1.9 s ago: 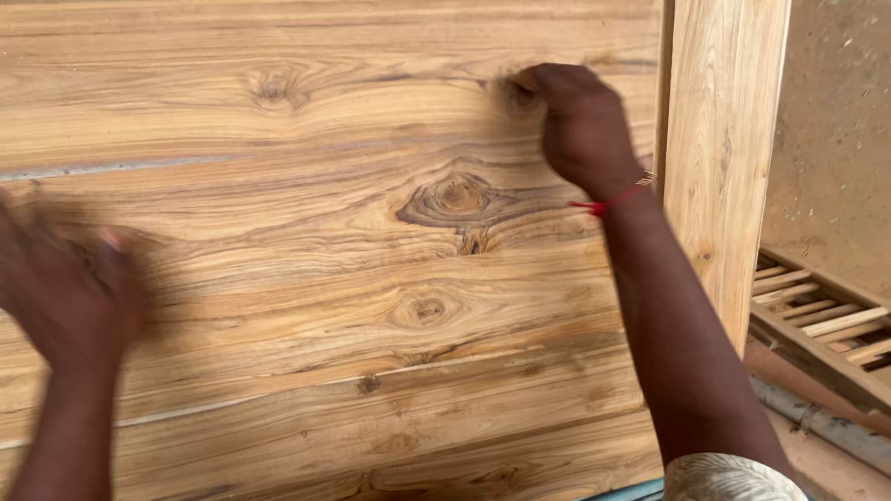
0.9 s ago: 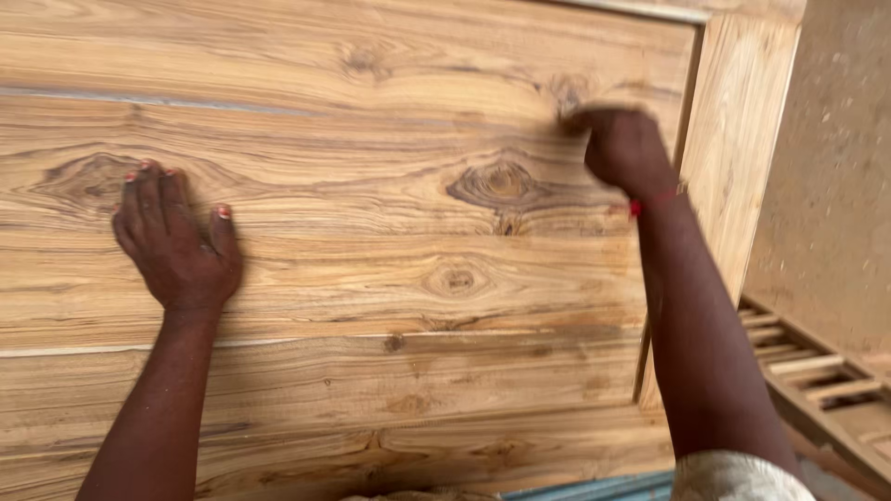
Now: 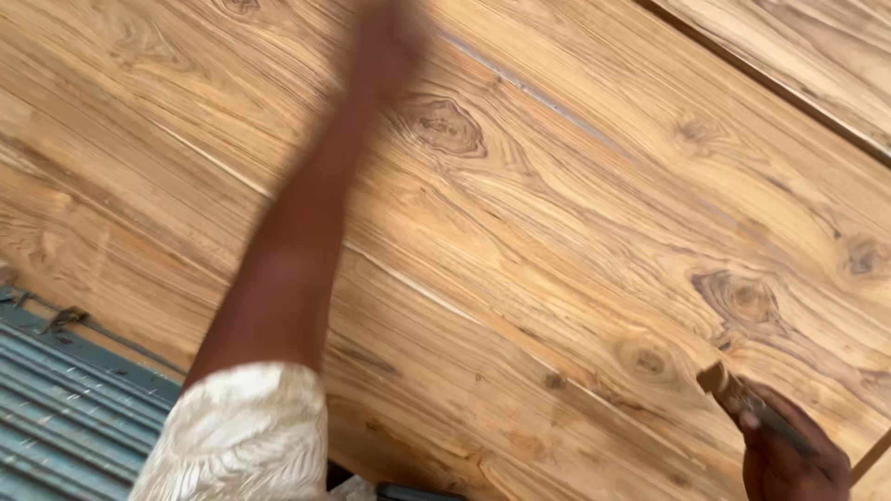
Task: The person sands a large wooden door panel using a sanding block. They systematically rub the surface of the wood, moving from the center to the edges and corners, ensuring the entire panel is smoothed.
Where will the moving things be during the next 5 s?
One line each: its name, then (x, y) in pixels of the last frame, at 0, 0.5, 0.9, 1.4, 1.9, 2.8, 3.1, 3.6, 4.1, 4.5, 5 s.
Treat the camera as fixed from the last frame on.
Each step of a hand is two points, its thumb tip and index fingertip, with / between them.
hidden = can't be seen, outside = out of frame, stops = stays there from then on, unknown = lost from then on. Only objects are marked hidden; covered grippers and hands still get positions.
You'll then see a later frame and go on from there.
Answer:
small flat sanding block: (735, 395) (665, 227) (485, 74) (508, 79) (511, 113) (543, 112) (550, 77) (545, 105) (577, 48) (579, 24) (569, 290)
left hand: (441, 118)/(421, 52) (319, 23)/outside (343, 91)/(311, 36) (347, 100)/(318, 47) (342, 97)/(315, 46) (347, 99)/(318, 51) (346, 100)/(315, 54) (347, 100)/(317, 53) (344, 98)/(315, 53) (346, 98)/(318, 53) (343, 101)/(309, 53)
right hand: (763, 403)/(762, 382) (676, 236)/(674, 201) (503, 78)/(484, 61) (545, 62)/(501, 76) (545, 124)/(508, 113) (580, 120)/(537, 106) (585, 92)/(543, 90) (588, 107)/(544, 102) (615, 62)/(578, 48) (634, 25)/(576, 31) (595, 304)/(575, 282)

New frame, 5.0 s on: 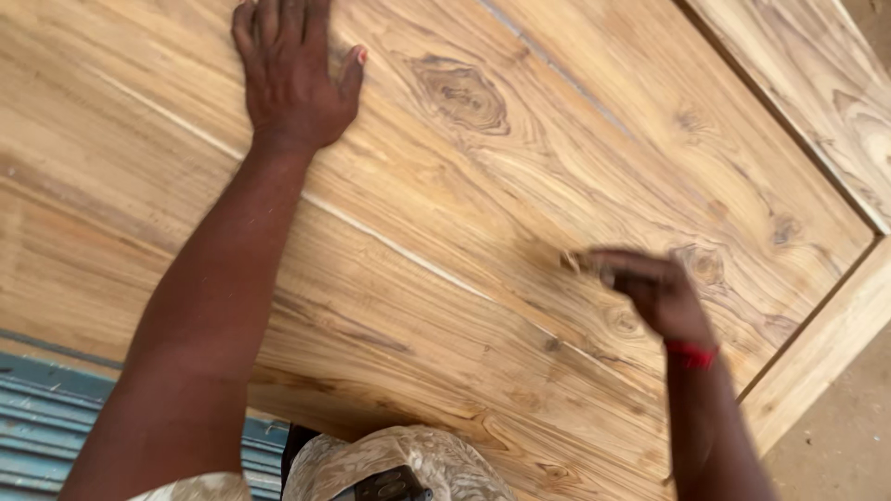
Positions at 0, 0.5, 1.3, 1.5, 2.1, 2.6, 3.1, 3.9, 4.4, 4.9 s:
small flat sanding block: (588, 263) (601, 331) (434, 83) (442, 121) (477, 144) (490, 116) (432, 31) (515, 160) (495, 134) (440, 49)
left hand: (355, 52)/outside (271, 115)/(229, 74) (229, 180)/(176, 152) (232, 181)/(181, 151) (233, 176)/(177, 148) (231, 189)/(184, 160) (229, 182)/(180, 151) (231, 192)/(185, 160) (229, 188)/(183, 159) (230, 186)/(176, 150)
right hand: (611, 275)/(595, 256) (612, 339)/(601, 311) (463, 111)/(437, 82) (469, 141)/(434, 125) (502, 130)/(462, 142) (536, 98)/(487, 116) (475, 13)/(430, 30) (544, 165)/(510, 156) (526, 135)/(487, 133) (483, 31)/(434, 54)

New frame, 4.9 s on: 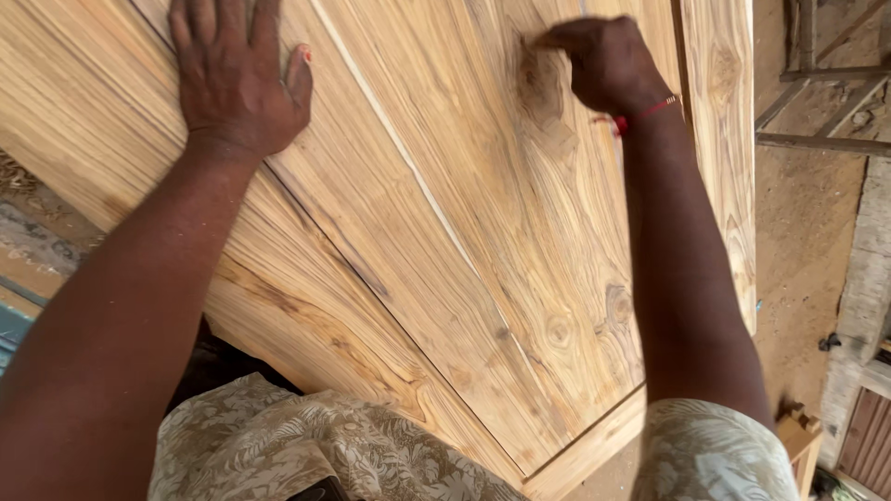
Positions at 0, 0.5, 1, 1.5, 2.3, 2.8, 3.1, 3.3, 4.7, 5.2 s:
small flat sanding block: (544, 40) (569, 174) (558, 158) (586, 166) (576, 159) (496, 307) (469, 345) (470, 345) (334, 286) outside
left hand: (292, 52)/outside (281, 58)/(251, 3) (281, 63)/outside (281, 61)/outside (293, 60)/(268, 36) unknown
right hand: (585, 45)/(538, 41) (604, 178)/(563, 172) (594, 160)/(551, 151) (616, 176)/(578, 164) (600, 175)/(569, 158) (504, 320)/(500, 294) (478, 360)/(475, 326) (479, 374)/(476, 322) (350, 295)/(348, 251) outside

